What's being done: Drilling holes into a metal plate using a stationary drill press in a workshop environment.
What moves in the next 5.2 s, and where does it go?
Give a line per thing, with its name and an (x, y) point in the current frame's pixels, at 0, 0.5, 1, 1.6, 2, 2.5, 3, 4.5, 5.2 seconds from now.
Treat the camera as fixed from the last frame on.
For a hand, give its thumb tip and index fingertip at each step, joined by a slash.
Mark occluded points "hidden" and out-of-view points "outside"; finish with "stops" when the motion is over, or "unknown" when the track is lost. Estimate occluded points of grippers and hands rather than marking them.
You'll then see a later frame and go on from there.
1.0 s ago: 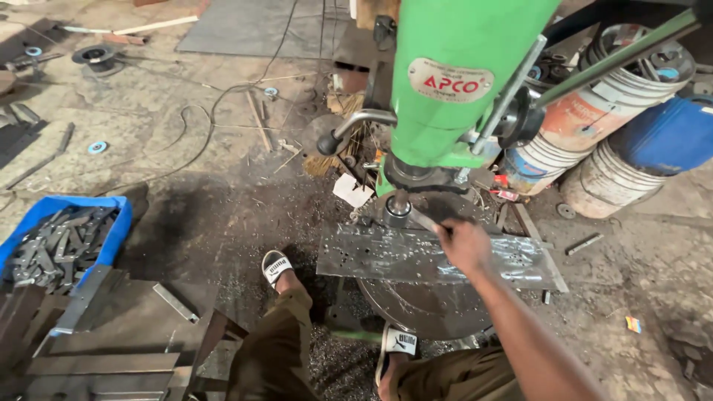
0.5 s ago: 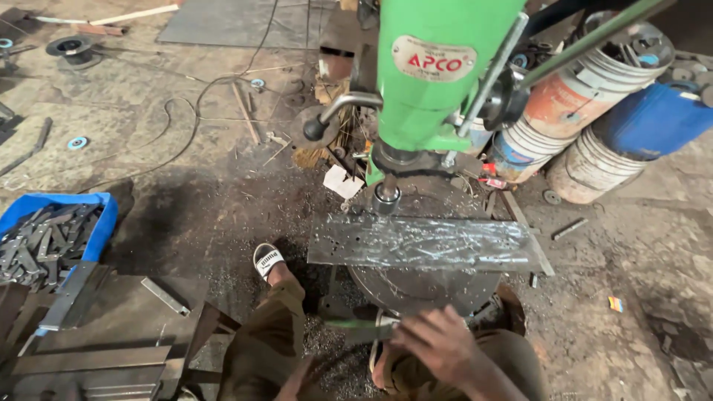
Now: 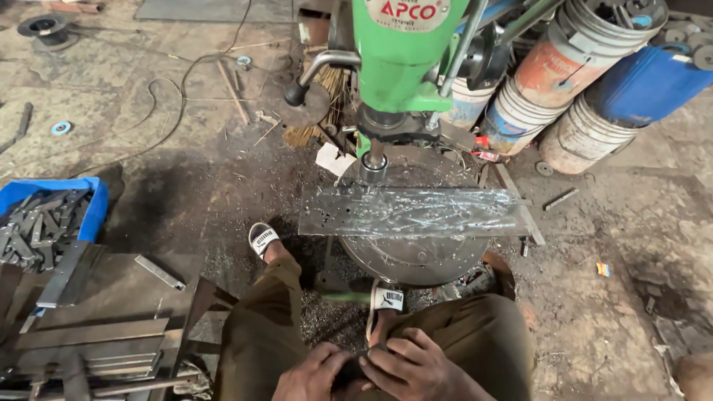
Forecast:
short flat steel strip: (350, 372) (352, 353) (354, 351) (347, 296) (335, 225) (360, 235) (360, 311) (407, 216) (401, 204)
left hand: (363, 381)/(348, 352) (348, 370)/(333, 344) (338, 371)/(330, 343) (315, 312)/(324, 287) (326, 238)/(314, 228) (368, 245)/(348, 246) (344, 323)/(352, 344) (290, 354)/(277, 349) (284, 349)/(270, 351)
right hand: (378, 378)/(366, 363) (388, 340)/(385, 330) (391, 333)/(388, 343) (386, 333)/(382, 341) (372, 343)/(376, 352) (367, 351)/(379, 357) (386, 331)/(382, 333) (421, 226)/(422, 233) (415, 205)/(422, 200)

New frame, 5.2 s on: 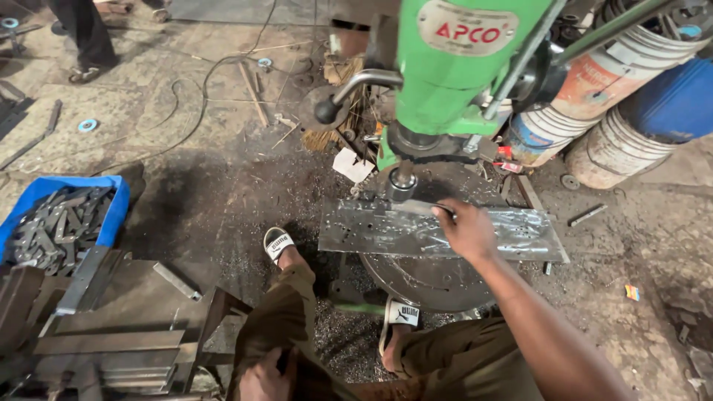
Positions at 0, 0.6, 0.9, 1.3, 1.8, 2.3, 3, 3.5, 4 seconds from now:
short flat steel strip: (421, 208) (437, 238) stops
dark flat steel strip: (284, 361) (286, 366) (290, 361) (274, 393) hidden hidden hidden hidden outside
left hand: (295, 350)/(281, 352) (291, 357)/(287, 353) (295, 355)/(292, 351) (284, 380)/(281, 371) outside outside outside outside outside
right hand: (436, 210)/(443, 205) (442, 263)/(452, 255) (448, 260)/(457, 252) (429, 330)/(427, 320) (400, 351)/(395, 341) (401, 344)/(396, 333) (402, 357)/(400, 346) stops

